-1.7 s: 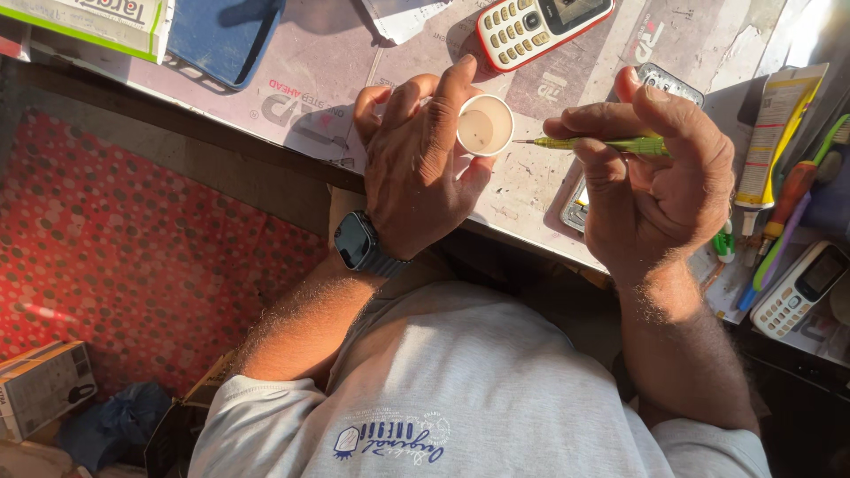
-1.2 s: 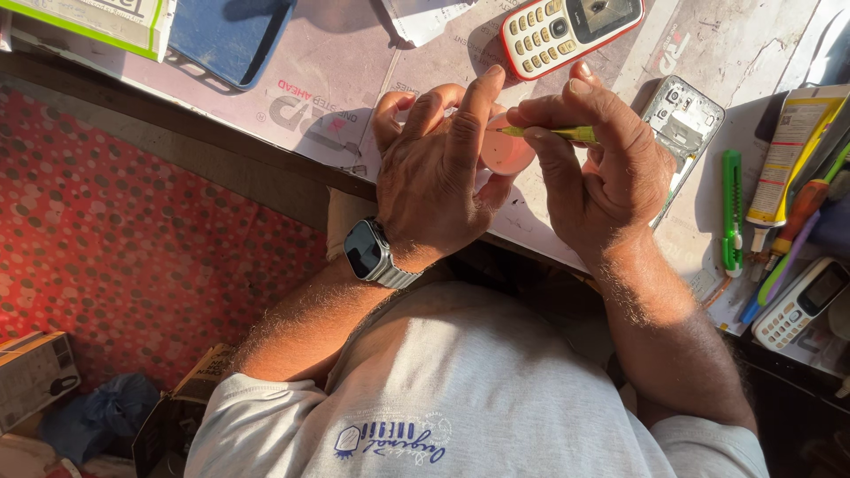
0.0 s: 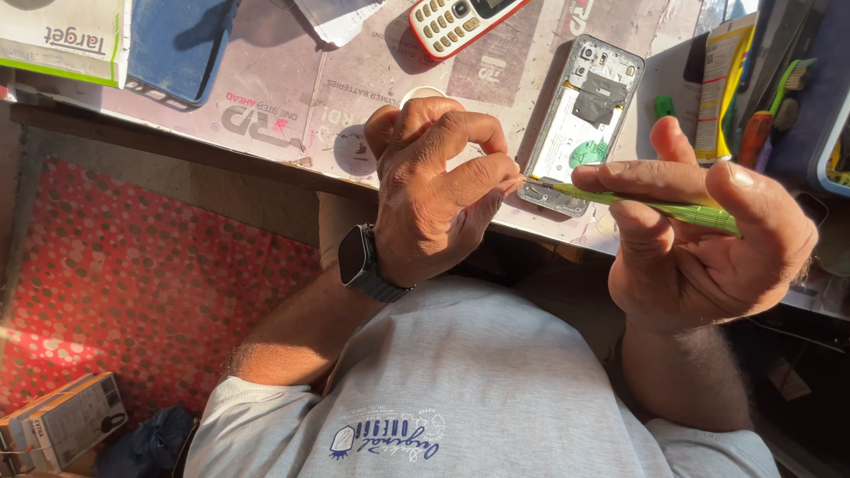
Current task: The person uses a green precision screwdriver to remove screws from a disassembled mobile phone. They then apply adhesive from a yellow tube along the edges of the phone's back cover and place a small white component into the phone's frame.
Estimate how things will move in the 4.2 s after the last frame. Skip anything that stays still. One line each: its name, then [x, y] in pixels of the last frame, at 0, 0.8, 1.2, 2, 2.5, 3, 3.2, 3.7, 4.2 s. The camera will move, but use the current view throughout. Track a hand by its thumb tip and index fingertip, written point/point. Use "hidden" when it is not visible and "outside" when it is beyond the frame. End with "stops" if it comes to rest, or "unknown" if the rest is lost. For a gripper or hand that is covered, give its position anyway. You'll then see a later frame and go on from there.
green precision screwdriver: [637, 204] [678, 218] [677, 212] [652, 231] [647, 228] [642, 227] [645, 226] [648, 226] [631, 223]
smartphone with back cover removed: [582, 126] [582, 126] [582, 126] [571, 143] [573, 141] [572, 143] [572, 142] [572, 140] [578, 138]
left hand: [519, 181]/[516, 177] [553, 197]/[553, 196] [552, 201]/[554, 194] [538, 220]/[539, 171] [538, 224]/[541, 170] [538, 224]/[539, 172] [540, 222]/[541, 170] [538, 222]/[540, 171] [571, 208]/[557, 88]
right hand: [635, 207]/[732, 154] [667, 226]/[769, 177] [661, 223]/[756, 172] [639, 236]/[688, 197] [631, 231]/[677, 192] [629, 231]/[677, 192] [632, 229]/[677, 190] [632, 230]/[679, 192] [621, 232]/[663, 193]

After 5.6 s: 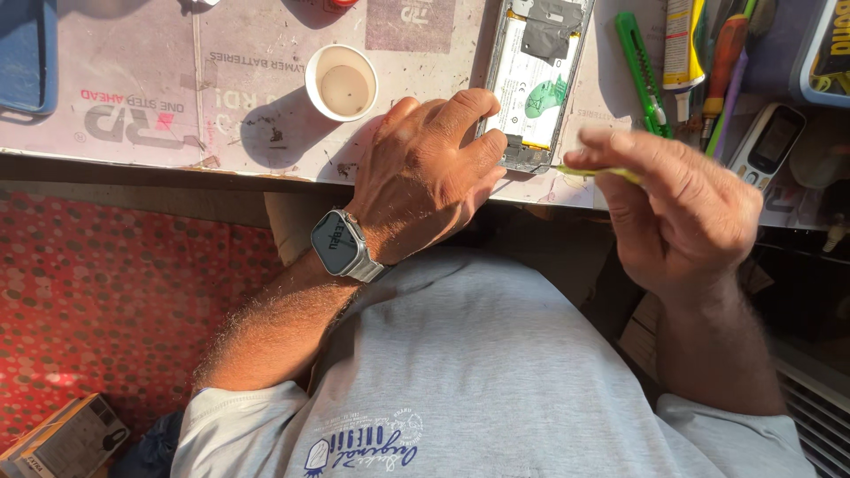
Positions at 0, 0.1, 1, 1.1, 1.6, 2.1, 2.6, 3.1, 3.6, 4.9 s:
green precision screwdriver: [600, 171] [603, 169] [602, 168] [602, 175] [577, 104] [444, 99] [438, 94] [593, 66] [667, 123] [628, 148]
small paper cup: [341, 82] [341, 82] [341, 82] [341, 82] [341, 82] [350, 106] [353, 99] [329, 76] stops
smartphone with back cover removed: [535, 80] [539, 80] [541, 75] [542, 73] [526, 55] stops
left hand: [498, 176]/[491, 147] [499, 175]/[496, 145] [498, 180]/[496, 148] [498, 176]/[490, 153] [397, 134]/[276, 37] [374, 118]/[294, 50] [378, 113]/[304, 21] [480, 152]/[452, 114] [514, 142]/[509, 131] [509, 145]/[503, 134]
right hand: [590, 169]/[613, 134] [589, 164]/[618, 119] [596, 168]/[624, 133] [589, 165]/[613, 143] [582, 131]/[620, 82] [446, 93]/[445, 38] [441, 97]/[450, 34] [647, 43]/[669, 12] [708, 113]/[771, 74] [620, 155]/[710, 101]

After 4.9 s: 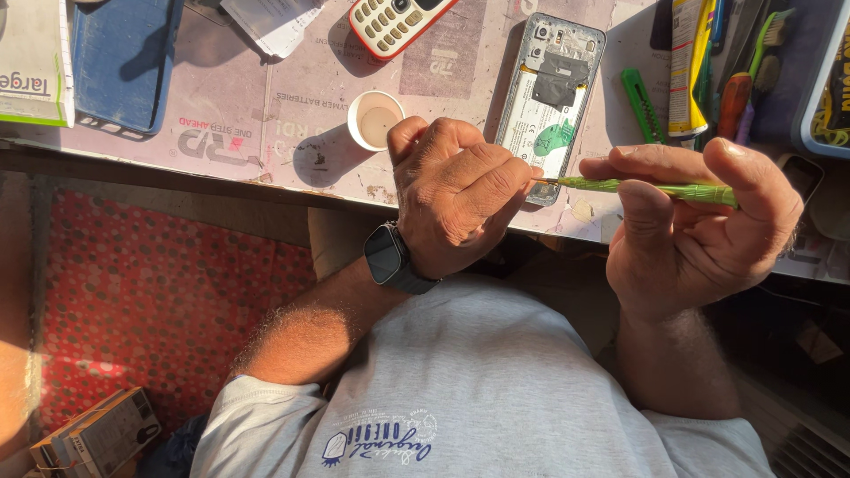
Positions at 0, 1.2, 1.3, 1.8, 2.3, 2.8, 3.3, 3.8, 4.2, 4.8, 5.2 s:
green precision screwdriver: [644, 189] [599, 184] [626, 185] [613, 189] [606, 185] [597, 184] [588, 169] [559, 162] [607, 168] [607, 179] [603, 179]
smartphone with back cover removed: [547, 109] [536, 119] [537, 119] [538, 121] [542, 122] [546, 117] [563, 110] [567, 112] [568, 115] stops
left hand: [534, 181]/[528, 171] [510, 211]/[499, 154] [509, 213]/[501, 155] [510, 209]/[501, 155] [519, 196]/[499, 155] [514, 210]/[507, 147] [530, 203]/[532, 149] [531, 202]/[532, 151] [534, 203]/[533, 152] [531, 208]/[530, 157] [531, 207]/[529, 159]
right hand: [637, 194]/[722, 147] [599, 198]/[647, 151] [619, 198]/[677, 150] [609, 201]/[657, 154] [601, 194]/[645, 150] [586, 189]/[616, 141] [585, 182]/[599, 136] [583, 176]/[598, 137] [605, 179]/[630, 125] [597, 182]/[631, 135] [597, 182]/[627, 140]

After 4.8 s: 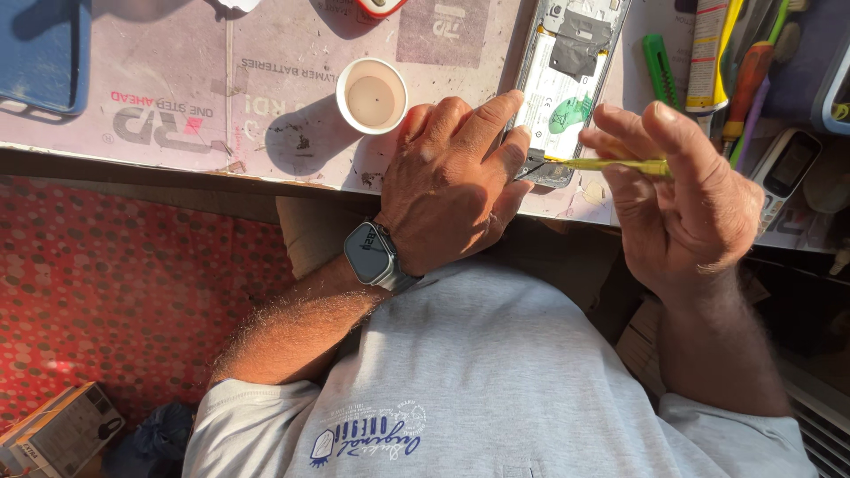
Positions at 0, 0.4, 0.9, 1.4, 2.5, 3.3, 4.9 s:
green precision screwdriver: [611, 165] [607, 165] [601, 169] [601, 169] [671, 125] stops
small paper cup: [372, 97] [372, 97] [372, 97] [372, 97] [372, 97] [378, 71] hidden
smartphone with back cover removed: [566, 93] [564, 95] [567, 96] [567, 95] [560, 70] [564, 71] [571, 65]
left hand: [521, 190]/[522, 134] [521, 189]/[521, 137] [522, 195]/[524, 139] [523, 192]/[524, 138] [577, 107]/[532, 5] [421, 86]/outside unknown
right hand: [597, 166]/[641, 117] [599, 167]/[636, 123] [592, 165]/[626, 125] [597, 158]/[634, 121] [626, 133]/[634, 135] [563, 134]/[584, 108] [509, 104]/[603, 7]

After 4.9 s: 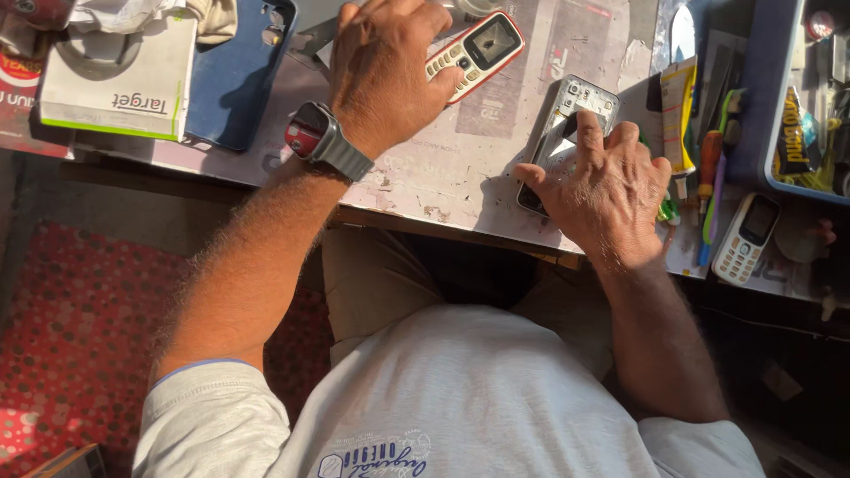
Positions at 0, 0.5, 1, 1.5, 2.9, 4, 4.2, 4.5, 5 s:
smartphone with back cover removed: [568, 143] [565, 152] [541, 169] stops
SIM card tray: hidden hidden hidden hidden hidden [449, 155] [455, 158] [461, 166] [471, 173]
right hand: [524, 177]/[589, 114] [522, 193]/[581, 133] [543, 181]/[566, 162] [511, 183]/[522, 162] outside [464, 149]/[467, 138] [479, 159]/[480, 147] [475, 164]/[479, 149] [483, 174]/[487, 161]

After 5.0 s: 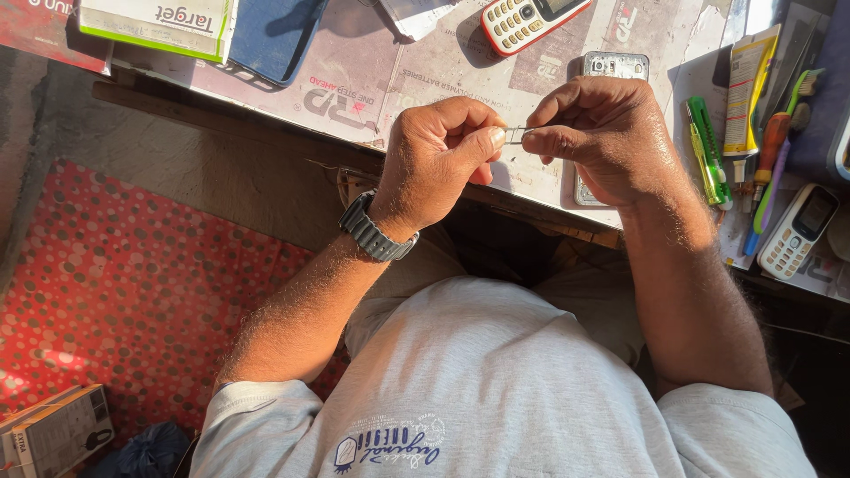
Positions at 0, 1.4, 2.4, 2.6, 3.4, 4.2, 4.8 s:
smartphone with back cover removed: [610, 127] [610, 127] [617, 132] [641, 140] [644, 200] [670, 208] [621, 219]
SIM card tray: [514, 135] [517, 157] [529, 133] [527, 132] [631, 127] [590, 146] [588, 217]
left hand: [499, 133]/[503, 135] [512, 156]/[516, 161] [522, 124]/[526, 130] [522, 126]/[523, 134] [617, 118]/[623, 124] [572, 140]/[577, 140] [580, 216]/[578, 219]
right hand: [527, 137]/[534, 123] [524, 156]/[538, 133] [589, 167]/[639, 99] [647, 166]/[639, 108] [653, 204]/[613, 181] [637, 222]/[657, 180] [622, 249]/[640, 180]

